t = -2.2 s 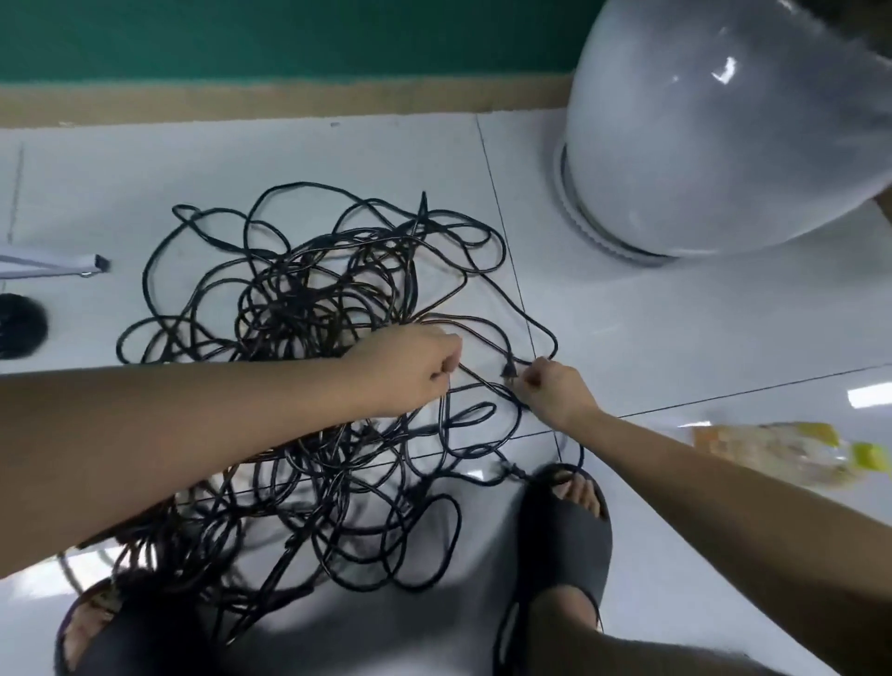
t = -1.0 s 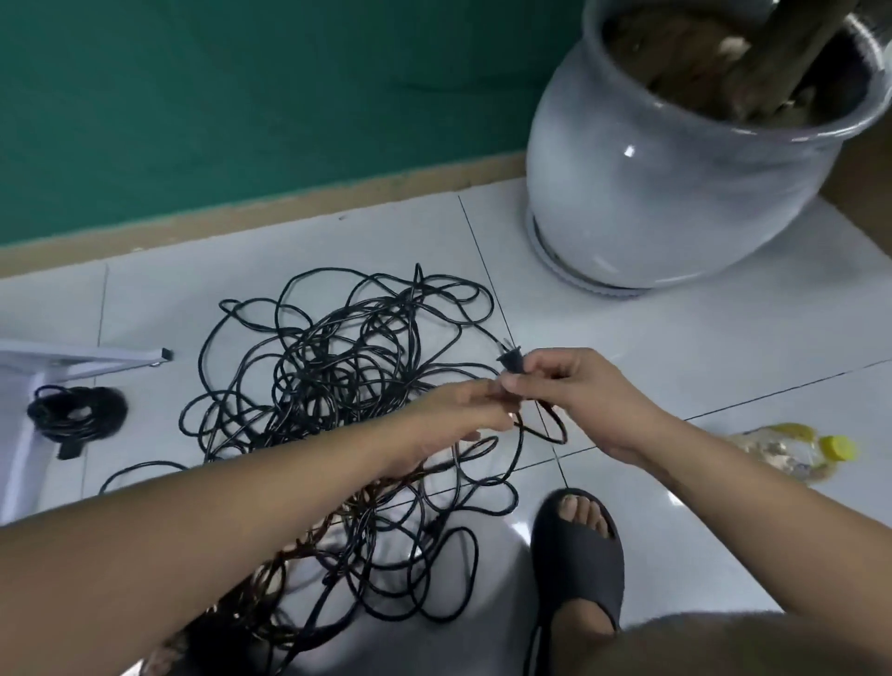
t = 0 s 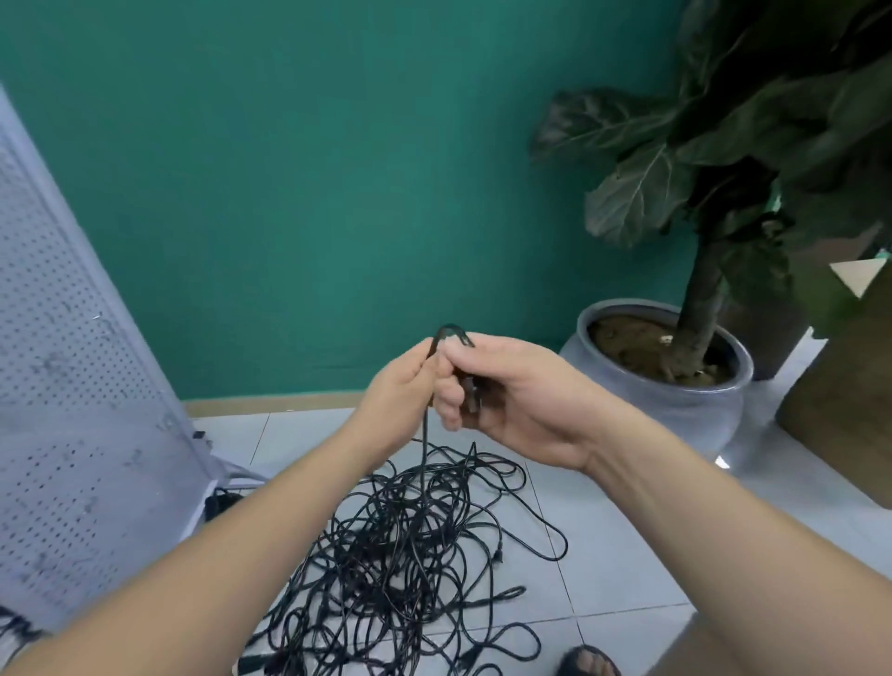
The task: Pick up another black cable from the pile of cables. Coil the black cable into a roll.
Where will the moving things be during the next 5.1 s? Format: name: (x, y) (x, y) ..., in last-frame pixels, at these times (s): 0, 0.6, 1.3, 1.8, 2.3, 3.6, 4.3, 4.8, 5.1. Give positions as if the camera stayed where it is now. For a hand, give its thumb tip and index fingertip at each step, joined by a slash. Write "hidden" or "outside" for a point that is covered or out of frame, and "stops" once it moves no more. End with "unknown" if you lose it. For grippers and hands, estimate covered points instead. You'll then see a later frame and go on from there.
black power cable: (446, 342) (464, 318) (416, 397) (474, 338) (480, 335) (445, 396) (468, 383) (435, 398) (454, 337)
left hand: (444, 356)/(462, 364) (469, 435)/(447, 470) (396, 367)/(383, 373) (446, 402)/(460, 446) (463, 417)/(452, 444) (411, 338)/(438, 389) (465, 402)/(455, 425) (425, 342)/(422, 399) (454, 392)/(475, 442)
right hand: (446, 347)/(450, 375) (434, 327)/(426, 339) (397, 351)/(414, 409) (464, 271)/(463, 320) (450, 339)/(479, 365) (414, 337)/(430, 377) (454, 350)/(482, 398) (431, 333)/(436, 411) (457, 281)/(446, 351)

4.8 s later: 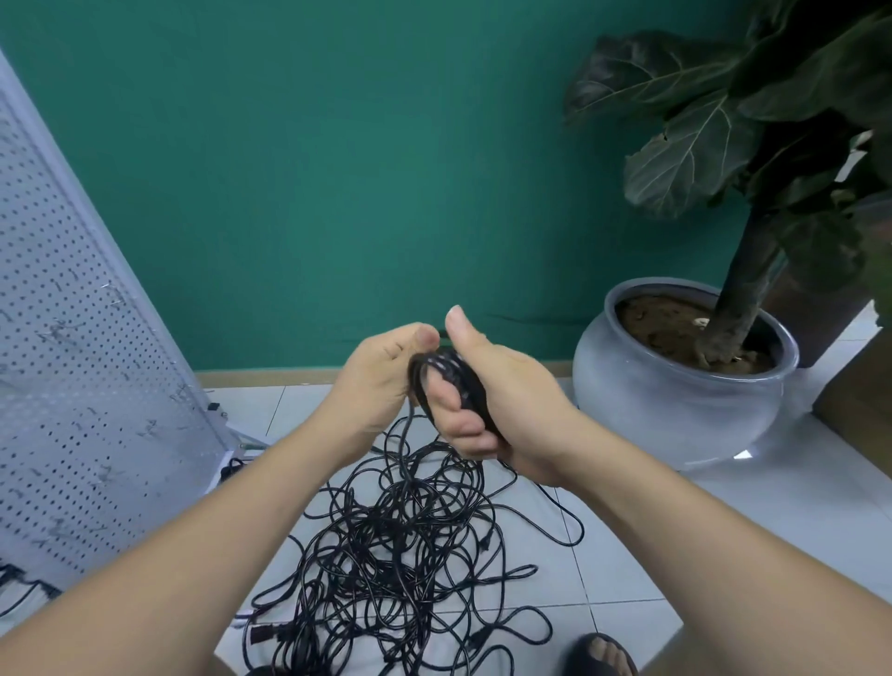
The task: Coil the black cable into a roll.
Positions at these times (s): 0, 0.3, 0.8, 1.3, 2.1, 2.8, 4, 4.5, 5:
black power cable: (453, 383) (476, 315) (501, 310) (438, 410) (516, 301) (457, 420) (446, 366) (531, 274) (474, 416)
left hand: (443, 321)/(439, 383) (473, 376)/(495, 432) (500, 429)/(474, 458) (438, 366)/(401, 360) (513, 413)/(506, 472) (453, 403)/(436, 408) (387, 314)/(410, 386) (499, 447)/(489, 478) (467, 395)/(447, 401)
right hand: (450, 311)/(454, 399) (483, 250)/(467, 332) (471, 301)/(502, 347) (421, 340)/(438, 420) (524, 232)/(511, 304) (433, 345)/(454, 425) (430, 295)/(452, 380) (489, 260)/(518, 327) (443, 350)/(473, 429)

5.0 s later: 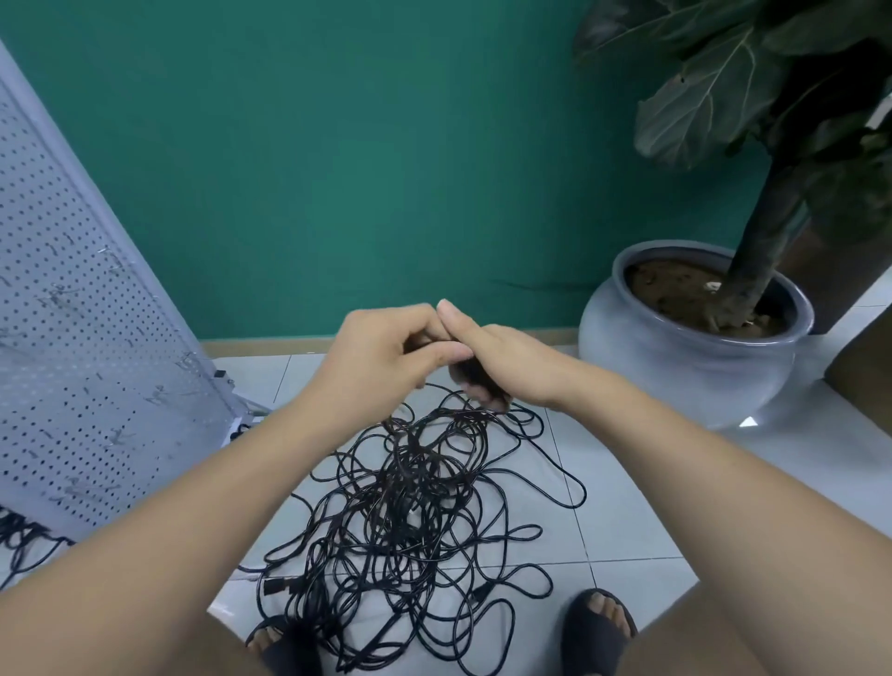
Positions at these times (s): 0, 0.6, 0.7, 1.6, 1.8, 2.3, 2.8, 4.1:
black power cable: (471, 374) (465, 303) (471, 294) (490, 380) (471, 379) (456, 364) (492, 260) (510, 251)
left hand: (464, 352)/(444, 358) (445, 349)/(465, 380) (459, 341)/(472, 392) (463, 357)/(449, 362) (449, 310)/(427, 356) (412, 274)/(433, 347) (481, 376)/(482, 380) (498, 419)/(507, 403)
right hand: (439, 305)/(472, 387) (452, 221)/(454, 314) (462, 211)/(462, 298) (434, 293)/(468, 375) (429, 287)/(441, 391) (419, 280)/(451, 378) (436, 250)/(484, 316) (467, 232)/(495, 310)

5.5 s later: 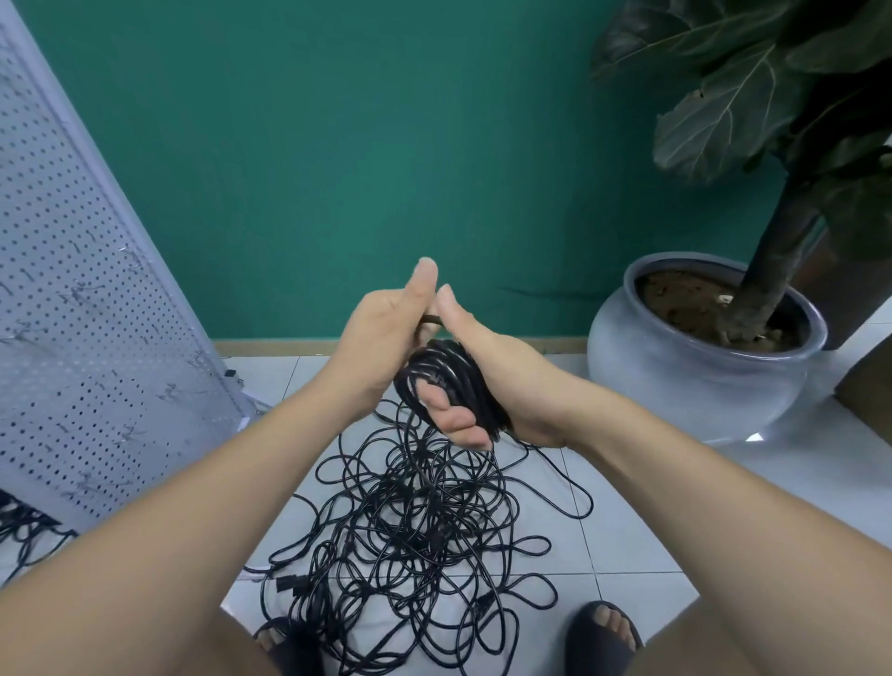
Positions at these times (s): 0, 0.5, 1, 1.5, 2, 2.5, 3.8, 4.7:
black power cable: (453, 381) (515, 272) (514, 309) (479, 395) (504, 328) (546, 230) (466, 359) (501, 303)
left hand: (436, 264)/(422, 343) (504, 365)/(498, 431) (518, 410)/(493, 439) (454, 288)/(440, 346) (460, 367)/(482, 404) (520, 427)/(506, 462) (441, 349)/(461, 372) (500, 379)/(462, 416)
right hand: (440, 287)/(442, 404) (520, 205)/(500, 286) (464, 313)/(524, 343) (448, 301)/(453, 401) (470, 266)/(505, 323) (483, 227)/(521, 284) (428, 289)/(456, 359) (445, 304)/(508, 343)

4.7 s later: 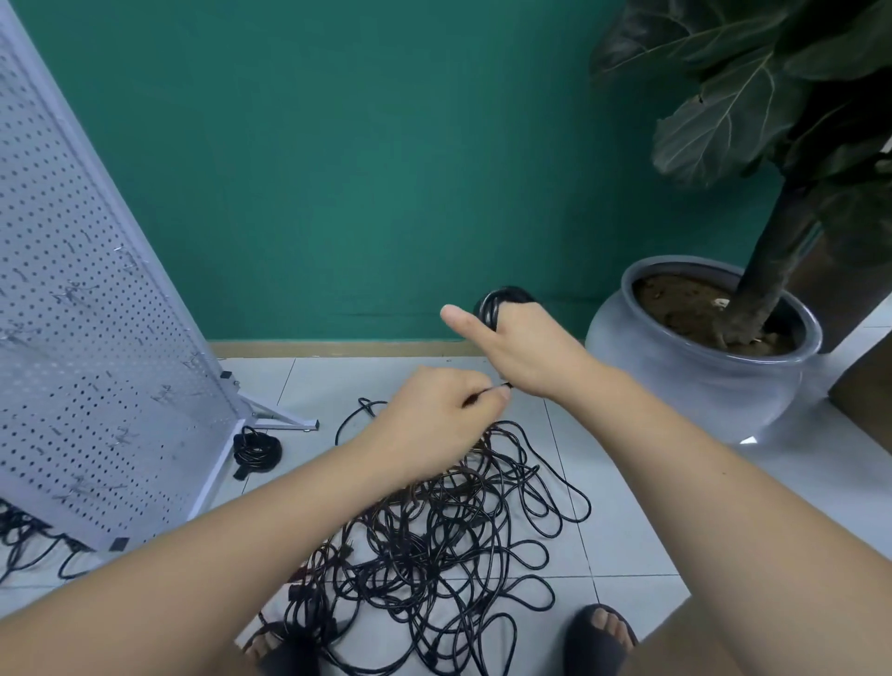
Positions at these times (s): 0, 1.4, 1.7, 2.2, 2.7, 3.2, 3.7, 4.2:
black power cable: (502, 307) (537, 263) (522, 277) (457, 400) (475, 338) (506, 285) (498, 316) (464, 421)
left hand: (500, 383)/(462, 420) (518, 403)/(497, 452) (507, 403)/(471, 434) (412, 303)/(405, 355) (433, 341)/(449, 372) (502, 387)/(505, 446) (488, 383)/(450, 405) (424, 307)/(408, 354)
right hand: (445, 308)/(508, 347) (498, 228)/(506, 303) (458, 278)/(520, 312) (420, 310)/(431, 416) (464, 246)/(454, 340) (508, 198)/(501, 280) (440, 307)/(497, 362) (414, 340)/(441, 441)

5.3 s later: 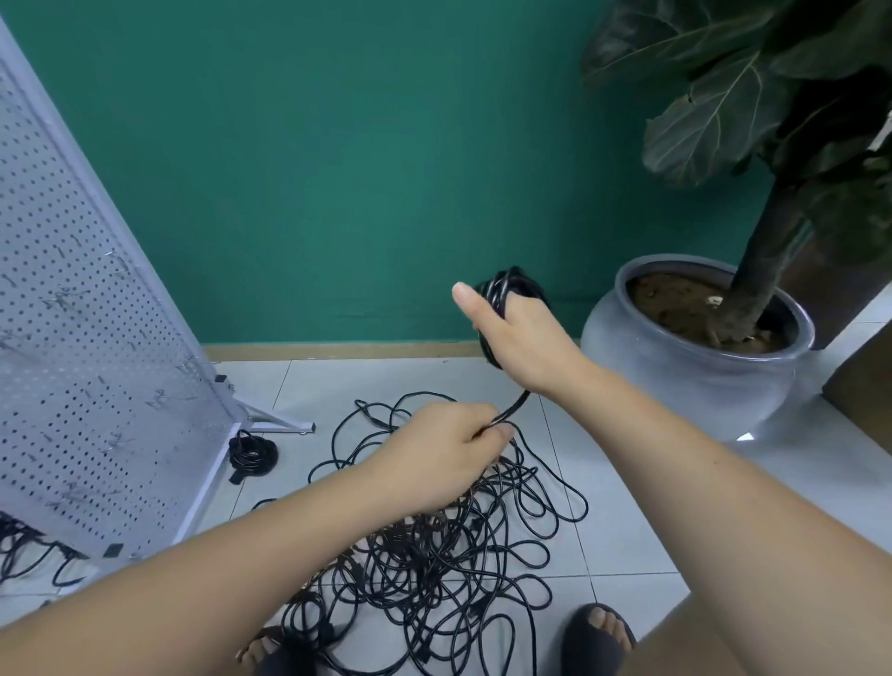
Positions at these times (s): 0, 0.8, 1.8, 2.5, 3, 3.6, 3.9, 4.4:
black power cable: (509, 297) (440, 404) (505, 280) (450, 397) (453, 343) (504, 292) (497, 300) (465, 388)
left hand: (509, 423)/(477, 453) (421, 309)/(410, 340) (514, 416)/(496, 440) (440, 337)/(395, 336) (407, 336)/(413, 369) (492, 389)/(505, 412) (499, 409)/(499, 426) (442, 331)/(441, 346)
right hand: (456, 286)/(506, 329) (412, 316)/(412, 419) (452, 257)/(498, 318) (422, 298)/(418, 403) (449, 250)/(413, 355) (520, 200)/(484, 283) (480, 237)/(476, 316) (444, 305)/(441, 390)

